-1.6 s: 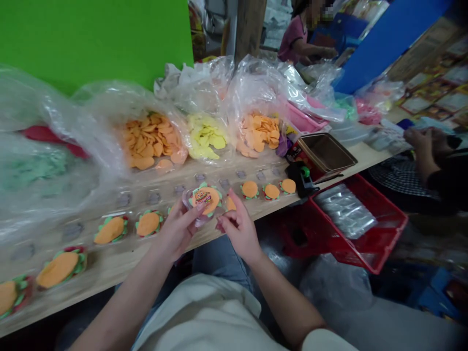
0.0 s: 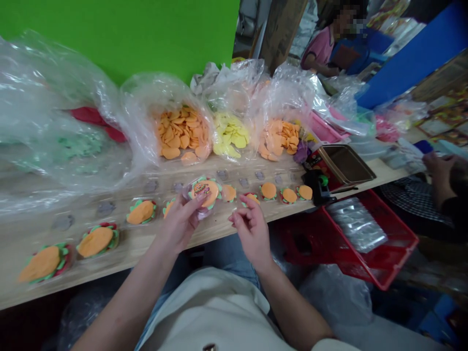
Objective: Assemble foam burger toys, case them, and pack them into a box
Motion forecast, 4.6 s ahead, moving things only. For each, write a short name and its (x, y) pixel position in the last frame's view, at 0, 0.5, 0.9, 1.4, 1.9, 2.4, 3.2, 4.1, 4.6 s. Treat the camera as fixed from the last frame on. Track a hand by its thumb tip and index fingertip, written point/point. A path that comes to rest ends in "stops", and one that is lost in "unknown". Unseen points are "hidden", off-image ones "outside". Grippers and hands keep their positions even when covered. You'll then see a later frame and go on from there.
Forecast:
foam burger in clear case: (205, 192) (207, 197) (198, 191) (153, 211) (62, 224) outside stops
foam burger in clear case: (44, 263) (44, 263) (44, 263) (44, 263) (44, 263) (44, 263) (125, 257) (180, 295) (194, 260)
left hand: (207, 197)/(206, 183) (204, 201)/(202, 183) (198, 198)/(194, 182) (105, 216)/(108, 205) unknown
right hand: (237, 216)/(241, 199) (216, 213)/(226, 190) (222, 218)/(220, 219) (163, 262)/(164, 264) (156, 263)/(154, 265) (106, 281)/(106, 284) (96, 302)/(85, 256) (180, 268)/(189, 276) (182, 227)/(193, 241)

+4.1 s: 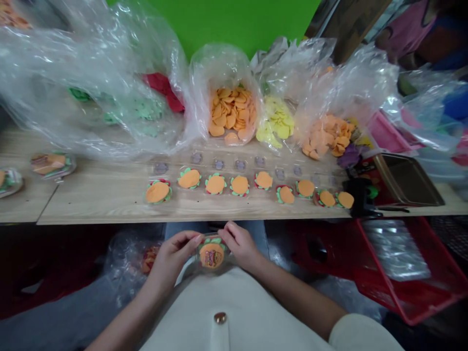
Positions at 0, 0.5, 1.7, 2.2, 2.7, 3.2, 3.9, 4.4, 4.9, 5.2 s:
foam burger in clear case: (211, 254) (227, 230) (230, 205) (227, 202) (222, 200) (229, 194) (237, 213) (221, 263) (222, 267) (242, 217)
left hand: (204, 239)/(203, 242) (230, 232)/(229, 214) (239, 206)/(232, 190) (238, 202)/(227, 188) unknown
right hand: (220, 232)/(226, 242) (229, 198)/(234, 213) (252, 182)/(251, 197) (257, 191)/(248, 199) (252, 203)/(246, 207) (254, 198)/(249, 206) (264, 211)/(261, 218) (244, 257)/(244, 260) (243, 260)/(246, 264) (326, 212)/(322, 215)

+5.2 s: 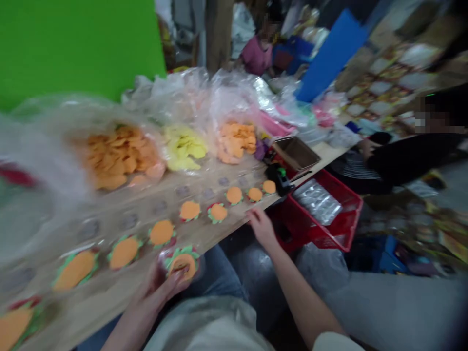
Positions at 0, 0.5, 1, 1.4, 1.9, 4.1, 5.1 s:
foam burger in clear case: (181, 266) (223, 230) (219, 214) (180, 227) (138, 243) outside outside
left hand: (180, 271)/(177, 248) (221, 234)/(211, 218) (217, 215)/(212, 206) (179, 227)/(177, 217) (141, 241)/(140, 230) unknown
right hand: (252, 214)/(252, 217) (297, 177)/(296, 180) (287, 197)/(284, 199) (197, 244)/(202, 216) (186, 251)/(192, 235) (129, 308)/(133, 313) (110, 323)/(115, 329)

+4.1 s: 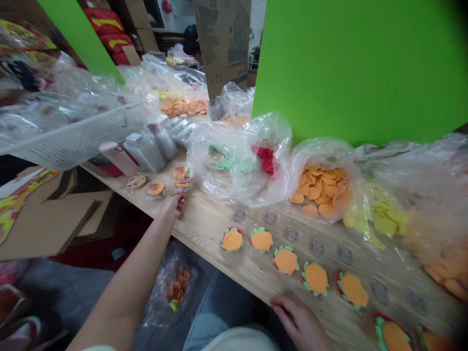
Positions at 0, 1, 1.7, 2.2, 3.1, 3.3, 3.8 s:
foam burger in clear case: (184, 184) (184, 184) (184, 184) (184, 184) (180, 187) (177, 188) (164, 180)
foam burger in clear case: (181, 173) (181, 173) (181, 173) (181, 173) (178, 175) (187, 180) (199, 203)
right hand: (275, 305)/(269, 308) (268, 302)/(263, 307) (263, 297)/(257, 302) (262, 301)/(256, 306) (173, 168)/(192, 167) (183, 172)/(198, 173) (201, 200)/(210, 187)

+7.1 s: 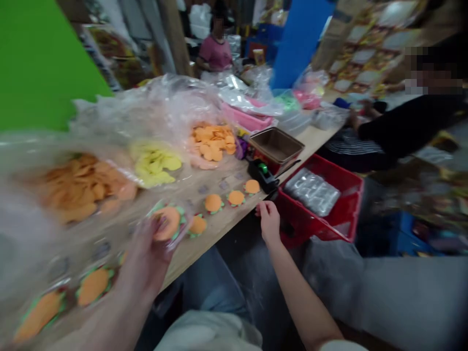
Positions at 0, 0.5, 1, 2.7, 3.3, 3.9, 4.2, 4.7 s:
foam burger in clear case: (167, 223) (151, 236) (150, 242) outside stops
foam burger in clear case: (40, 316) (40, 316) (40, 316) (40, 316) outside outside outside outside
left hand: (155, 216)/(164, 211) (120, 245)/(128, 227) (113, 254)/(126, 232) unknown
right hand: (257, 203)/(253, 207) (163, 263)/(160, 228) (155, 266)/(158, 223) outside outside outside outside outside

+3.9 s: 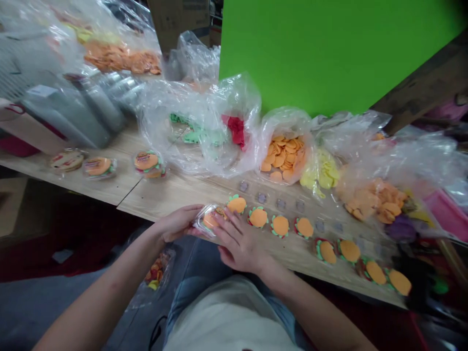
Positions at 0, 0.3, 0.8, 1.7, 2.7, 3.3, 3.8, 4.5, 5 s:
foam burger in clear case: (213, 220) (235, 223) (248, 297) (250, 307) (245, 302) (258, 303) (256, 322) (253, 308) (251, 299)
left hand: (209, 211)/(212, 212) (227, 217)/(226, 220) (251, 275)/(245, 279) (266, 312)/(266, 292) (260, 288)/(261, 288) (260, 275)/(256, 277) (262, 302)/(264, 306) (255, 291)/(253, 283) (253, 278)/(250, 277)
right hand: (224, 246)/(214, 229) (241, 256)/(233, 249) (258, 270)/(263, 283) (265, 286)/(268, 299) (263, 302)/(263, 307) (276, 286)/(278, 294) (273, 312)/(276, 324) (270, 292)/(273, 304) (272, 289)/(272, 300)

